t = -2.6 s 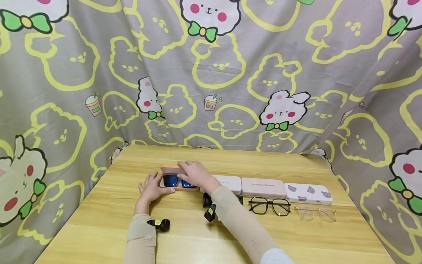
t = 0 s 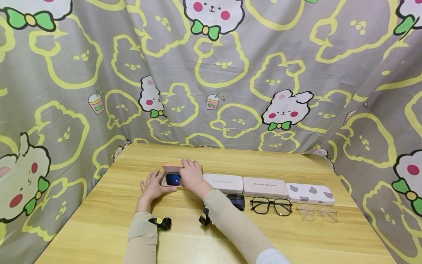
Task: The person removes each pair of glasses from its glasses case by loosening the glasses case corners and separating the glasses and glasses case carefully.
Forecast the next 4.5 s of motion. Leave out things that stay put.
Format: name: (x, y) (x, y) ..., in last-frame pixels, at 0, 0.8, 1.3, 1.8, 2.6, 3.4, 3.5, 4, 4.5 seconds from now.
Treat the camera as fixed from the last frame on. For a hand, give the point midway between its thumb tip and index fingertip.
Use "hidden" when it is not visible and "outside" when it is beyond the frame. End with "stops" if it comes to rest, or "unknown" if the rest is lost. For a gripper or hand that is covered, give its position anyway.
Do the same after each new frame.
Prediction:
blue-lensed sunglasses: (182, 180) (182, 179) (182, 179) (182, 178) (180, 181) (180, 192) (180, 193) (181, 197) (181, 199)
right hand: (181, 176) (181, 175) (181, 174) (181, 174) (180, 177) (181, 188) (181, 190) (181, 194) (181, 195)

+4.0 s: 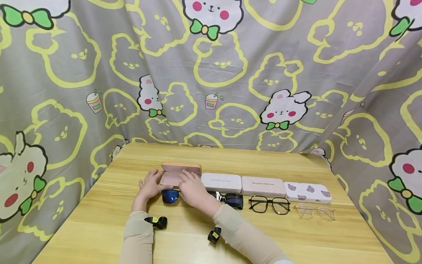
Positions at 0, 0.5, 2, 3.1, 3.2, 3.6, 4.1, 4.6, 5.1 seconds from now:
right hand: (180, 193) (180, 195) (179, 189) (180, 163) (180, 161) (181, 160) (181, 162) stops

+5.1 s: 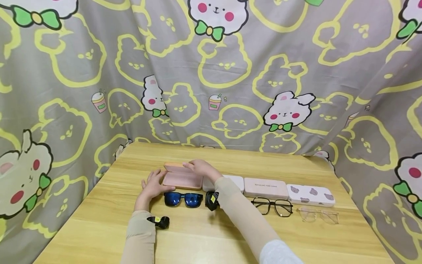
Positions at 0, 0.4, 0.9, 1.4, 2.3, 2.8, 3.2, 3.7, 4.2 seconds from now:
right hand: (184, 165) (183, 167) (180, 170) (180, 174) (179, 179) (179, 181) (179, 181) (180, 182) (181, 179)

